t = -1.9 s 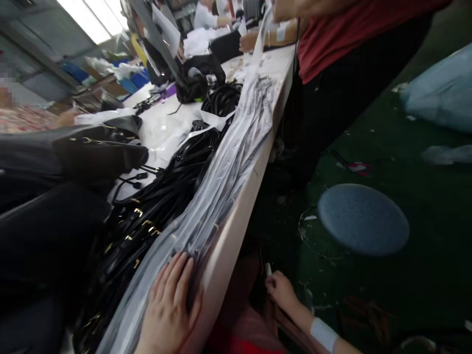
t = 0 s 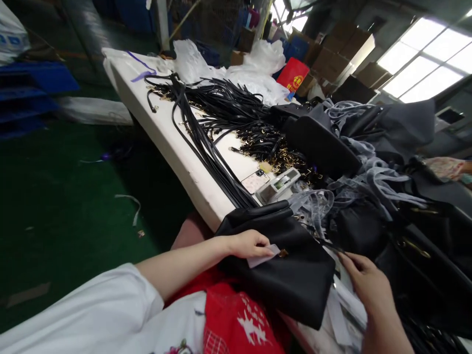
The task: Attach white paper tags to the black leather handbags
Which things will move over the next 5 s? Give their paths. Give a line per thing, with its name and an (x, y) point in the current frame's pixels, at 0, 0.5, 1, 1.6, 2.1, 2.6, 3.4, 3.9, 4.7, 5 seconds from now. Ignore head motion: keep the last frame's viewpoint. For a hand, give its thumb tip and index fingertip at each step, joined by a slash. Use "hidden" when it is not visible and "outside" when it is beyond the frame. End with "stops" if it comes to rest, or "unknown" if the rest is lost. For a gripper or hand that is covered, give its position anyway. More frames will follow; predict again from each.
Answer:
black leather handbag: (284, 264) (293, 269) (280, 276) (286, 276) (286, 278) (281, 274) (277, 272) (280, 273) stops
white paper tag: (263, 257) (261, 266) (286, 281) (290, 287) (292, 294) (293, 298) (294, 296) (302, 292) (304, 288) (306, 290)
left hand: (275, 260)/(266, 261) (277, 262)/(265, 267) (304, 289)/(287, 283) (304, 295)/(285, 289) (311, 302)/(289, 295) (311, 308)/(286, 299) (309, 303)/(287, 297) (309, 302)/(292, 294) (310, 296)/(299, 289) (310, 298)/(298, 290)
right hand: (338, 256)/(338, 259) (284, 314)/(269, 309) (325, 279)/(316, 264) (332, 278)/(324, 273) (331, 285)/(323, 260) (327, 293)/(318, 275) (334, 290)/(316, 282) (341, 292)/(335, 292) (342, 293)/(335, 292) (348, 295)/(339, 294)

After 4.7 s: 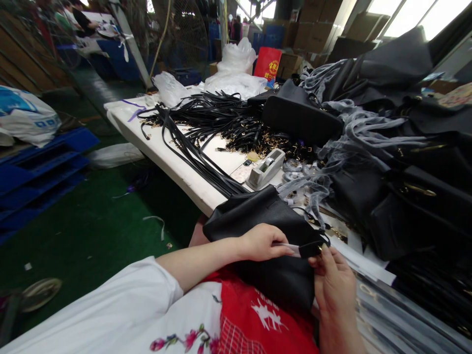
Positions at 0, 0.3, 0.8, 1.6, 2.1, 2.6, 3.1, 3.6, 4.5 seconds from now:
left hand: (293, 255)/(286, 253) (295, 257)/(286, 254) (296, 256)/(287, 252) (297, 253)/(289, 250) (297, 260)/(281, 258) (297, 251)/(290, 254) (303, 256)/(303, 257) (308, 256)/(307, 261) (310, 244)/(307, 254)
right hand: (322, 246)/(323, 248) (327, 246)/(326, 250) (326, 246)/(325, 250) (323, 246)/(325, 249) (322, 246)/(324, 249) (323, 248)/(324, 250) (308, 249)/(310, 247) (309, 248)/(310, 252) (314, 235)/(315, 250)

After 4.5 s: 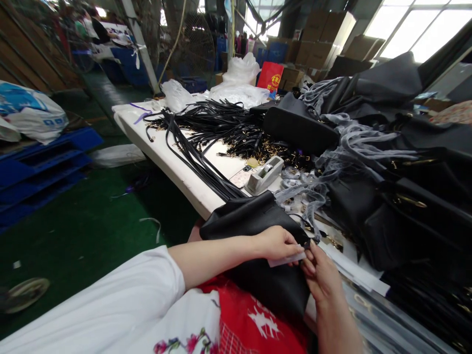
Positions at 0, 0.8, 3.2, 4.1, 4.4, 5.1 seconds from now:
black leather handbag: (264, 248) (263, 247) (241, 221) (239, 221) (240, 223) (260, 258)
white paper tag: (288, 259) (287, 249) hidden (266, 247) (265, 250) (284, 245)
left hand: (305, 250)/(302, 260) (302, 241)/(300, 243) (278, 243)/(278, 243) (277, 242)/(277, 245) (277, 246)/(278, 245) (283, 248)/(284, 249)
right hand: (309, 241)/(310, 256) (297, 242)/(295, 252) unknown

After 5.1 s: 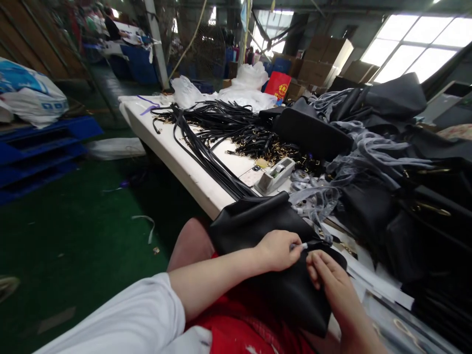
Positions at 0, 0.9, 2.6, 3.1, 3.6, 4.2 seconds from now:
black leather handbag: (277, 261) (275, 255) (261, 221) (258, 217) (280, 253) (283, 253)
left hand: (302, 250)/(301, 251) (298, 247)/(301, 246) (296, 240)/(305, 239) (300, 238)/(300, 216) unknown
right hand: (311, 252)/(305, 263) (301, 253)/(295, 259) unknown

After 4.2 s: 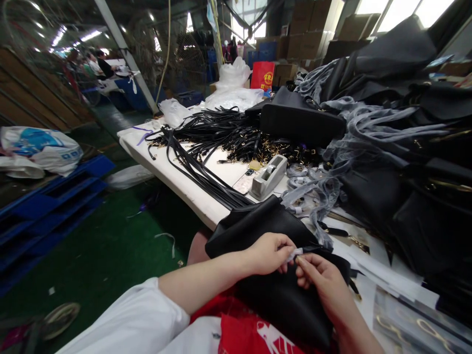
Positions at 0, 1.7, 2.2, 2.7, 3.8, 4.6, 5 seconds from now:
black leather handbag: (277, 265) (265, 281) outside (322, 336) (302, 324) (306, 352) outside
white paper tag: (295, 255) (312, 285) hidden hidden hidden hidden hidden
white paper tag: hidden hidden hidden hidden (425, 313) (408, 293) (437, 288)
left hand: (297, 251)/(299, 256) (217, 224)/(218, 227) outside outside outside (313, 353)/(293, 345) (309, 331)/(303, 342)
right hand: (297, 258)/(294, 266) (328, 289)/(324, 275) unknown

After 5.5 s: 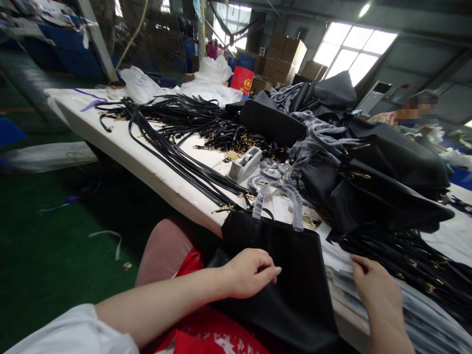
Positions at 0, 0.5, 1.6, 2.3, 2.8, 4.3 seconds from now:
black leather handbag: (277, 285) (275, 282) (269, 275) (282, 281) (281, 282) (280, 276)
white paper tag: (342, 258) (305, 276) (230, 248) (217, 295) (215, 346) (216, 310)
left hand: (280, 271)/(275, 285) (285, 258)/(289, 265) (242, 239)/(241, 244) (235, 288)/(244, 283) outside (240, 291)/(240, 290)
right hand: (356, 261)/(351, 258) (302, 281)/(296, 276) (279, 269)/(276, 260) (265, 286)/(248, 282) (255, 270)/(257, 259) (258, 260)/(255, 260)

